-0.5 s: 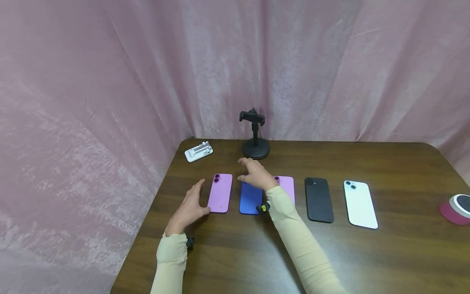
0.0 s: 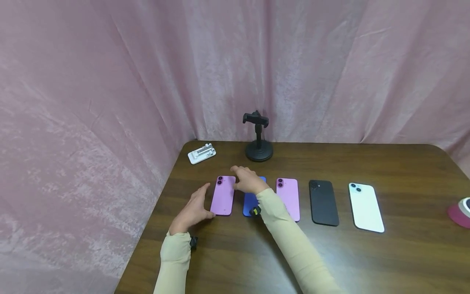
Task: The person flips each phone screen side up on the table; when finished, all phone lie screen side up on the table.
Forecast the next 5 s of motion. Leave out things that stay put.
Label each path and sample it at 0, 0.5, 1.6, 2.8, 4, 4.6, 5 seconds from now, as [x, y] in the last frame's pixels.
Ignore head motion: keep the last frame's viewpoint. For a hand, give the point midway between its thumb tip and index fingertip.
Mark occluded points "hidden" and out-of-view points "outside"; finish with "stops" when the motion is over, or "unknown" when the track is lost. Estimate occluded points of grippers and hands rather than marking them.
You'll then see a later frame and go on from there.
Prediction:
pink phone: [223, 195] [222, 195] [222, 195] [221, 192] [219, 187] stops
right hand: [230, 177] [227, 181] [226, 180] [224, 178] [220, 177] stops

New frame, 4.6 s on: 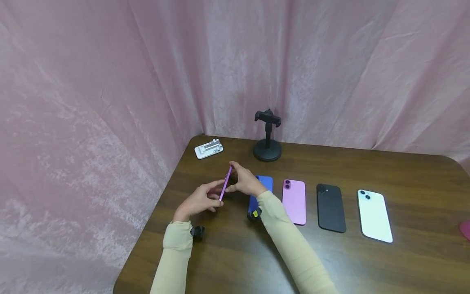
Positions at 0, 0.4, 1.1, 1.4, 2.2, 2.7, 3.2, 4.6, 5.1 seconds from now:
left hand: [222, 191] [220, 189] [219, 191] [218, 192] [213, 197] [211, 198] [214, 200] [247, 187] [253, 196]
right hand: [225, 175] [225, 175] [227, 178] [228, 180] [229, 182] [229, 183] [230, 184] [257, 173] [259, 177]

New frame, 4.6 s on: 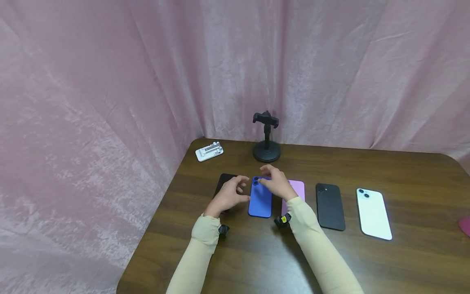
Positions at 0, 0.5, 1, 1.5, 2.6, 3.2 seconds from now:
left hand: [247, 187] [253, 196] [255, 200] [253, 202] [253, 203] [261, 198]

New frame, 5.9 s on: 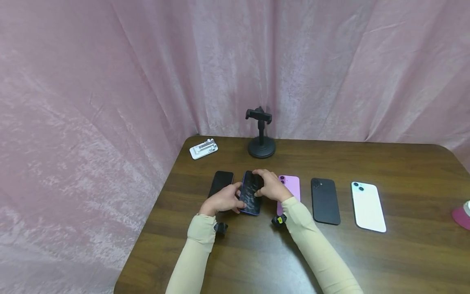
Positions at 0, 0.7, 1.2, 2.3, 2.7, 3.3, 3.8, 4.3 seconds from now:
left hand: [243, 194] [244, 195] [254, 197] [255, 185] [265, 187] [278, 194] [280, 201] [279, 201]
right hand: [251, 183] [251, 183] [249, 185] [256, 175] [267, 172] [284, 176] [287, 181] [286, 183]

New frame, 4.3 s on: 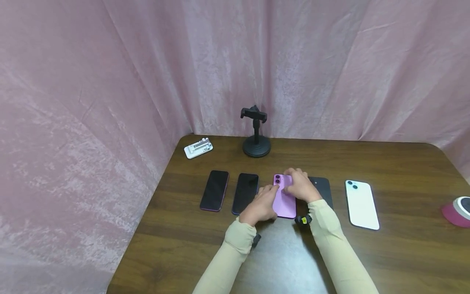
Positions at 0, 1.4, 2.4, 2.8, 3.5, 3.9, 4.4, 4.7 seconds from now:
pink phone: [284, 195] [285, 191] [279, 185] [277, 188] [280, 193] stops
left hand: [274, 200] [283, 201] [280, 192] [277, 192] [274, 199] [274, 203] stops
right hand: [282, 182] [289, 175] [279, 173] [274, 176] [277, 183] [280, 185] stops

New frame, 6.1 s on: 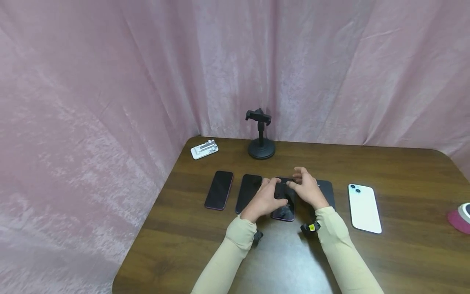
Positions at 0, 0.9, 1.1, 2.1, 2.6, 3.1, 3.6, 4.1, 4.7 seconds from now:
left hand: [282, 190] [308, 197] [312, 198] [318, 208] [317, 207] [316, 206] [314, 209] [318, 210] [323, 207]
right hand: [289, 174] [316, 176] [319, 176] [322, 184] [322, 184] [319, 184] [320, 187] [324, 186] [326, 182]

